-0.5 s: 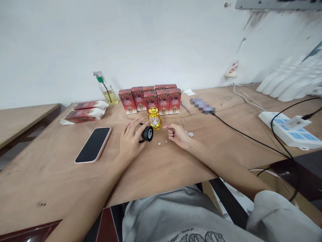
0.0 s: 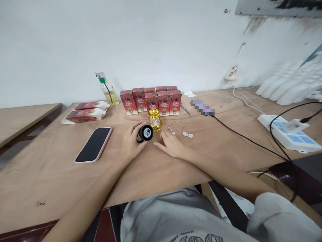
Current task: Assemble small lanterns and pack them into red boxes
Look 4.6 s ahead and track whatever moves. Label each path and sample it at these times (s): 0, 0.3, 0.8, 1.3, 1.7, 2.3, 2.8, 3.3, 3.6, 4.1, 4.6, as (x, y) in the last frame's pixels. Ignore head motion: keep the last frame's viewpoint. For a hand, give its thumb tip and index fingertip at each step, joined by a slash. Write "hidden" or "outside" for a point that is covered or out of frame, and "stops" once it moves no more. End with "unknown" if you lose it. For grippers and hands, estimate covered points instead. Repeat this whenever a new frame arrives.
small black lantern: (145, 133) (145, 133) (145, 134) (145, 134) (145, 134) (145, 134) (146, 135) (146, 135) (146, 135) (147, 135) (136, 127)
left hand: (148, 137)/(147, 123) (147, 136)/(146, 124) (146, 137)/(145, 124) (146, 137)/(145, 125) (146, 137)/(145, 125) (146, 137)/(145, 125) (147, 138)/(146, 126) (147, 138)/(147, 126) (147, 139)/(147, 126) (147, 139)/(147, 127) (135, 130)/(137, 118)
right hand: (154, 145)/(160, 142) (153, 142)/(156, 141) (163, 130)/(163, 130) (174, 146)/(169, 139) (162, 149)/(158, 139) (159, 137)/(160, 128) (166, 159)/(161, 150) (170, 162)/(164, 149) (172, 157)/(166, 153) (175, 149)/(170, 142) (171, 142)/(167, 134)

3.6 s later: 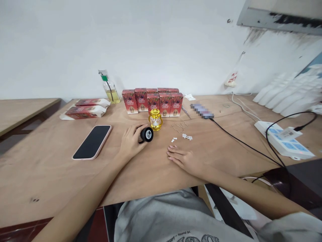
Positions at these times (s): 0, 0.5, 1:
small black lantern: (146, 134) (147, 135) (136, 127)
left hand: (147, 138)/(147, 126) (147, 139)/(147, 127) (135, 129)/(138, 118)
right hand: (171, 158)/(165, 154) (174, 150)/(169, 143) (170, 143)/(167, 135)

